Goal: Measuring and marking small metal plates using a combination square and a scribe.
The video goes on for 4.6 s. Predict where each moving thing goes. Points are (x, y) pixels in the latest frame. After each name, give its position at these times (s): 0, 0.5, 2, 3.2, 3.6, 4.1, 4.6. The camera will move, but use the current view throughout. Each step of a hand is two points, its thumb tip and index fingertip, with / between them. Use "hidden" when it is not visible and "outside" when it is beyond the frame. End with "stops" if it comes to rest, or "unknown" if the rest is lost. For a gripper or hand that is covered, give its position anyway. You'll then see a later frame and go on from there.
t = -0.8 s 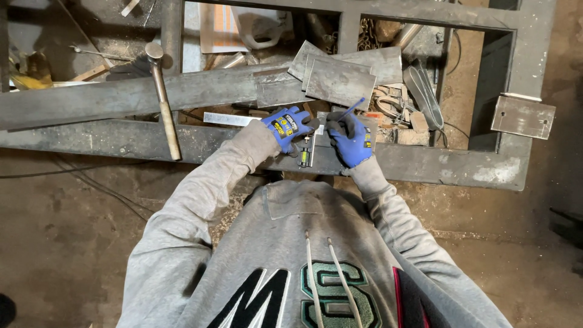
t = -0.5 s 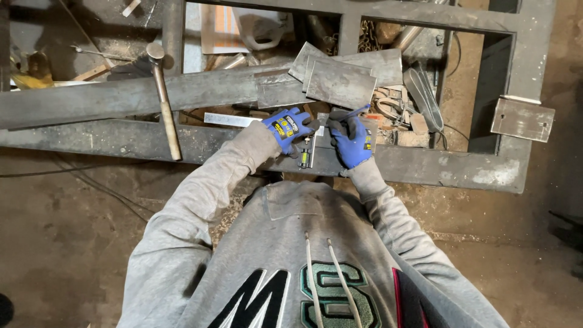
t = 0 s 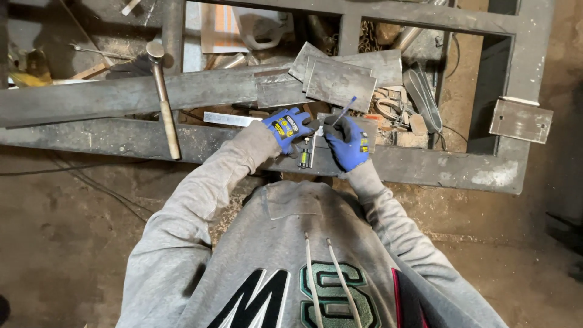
combination square: (308, 146) (292, 144) (291, 147) (301, 145) (300, 146) (299, 150) (301, 169)
blue scribe: (343, 112) (370, 109) (384, 135) (385, 112) (396, 116) (393, 108) (379, 112)
small rectangular steel plate: (346, 131) (342, 129) (331, 139) (338, 134) (338, 130) (342, 133) (337, 151)
left hand: (292, 150)/(315, 132) (267, 157)/(284, 126) (274, 153)/(295, 122) (286, 154)/(303, 128) (285, 157)/(300, 131) (284, 159)/(304, 133) (287, 186)/(294, 155)
right hand: (327, 131)/(327, 122) (372, 122)/(375, 127) (365, 148)/(367, 149) (364, 131)/(369, 125) (366, 128)/(379, 135) (370, 130)/(382, 132) (362, 139)/(373, 139)

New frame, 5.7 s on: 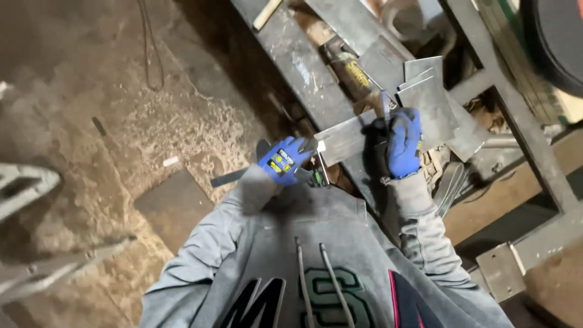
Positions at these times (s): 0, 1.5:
blue scribe: (385, 108) (362, 113)
small rectangular steel plate: (348, 138) (347, 121)
left hand: (306, 170)/(320, 141) (318, 174)/(320, 135)
right hand: (398, 123)/(390, 118) (355, 115)/(345, 116)

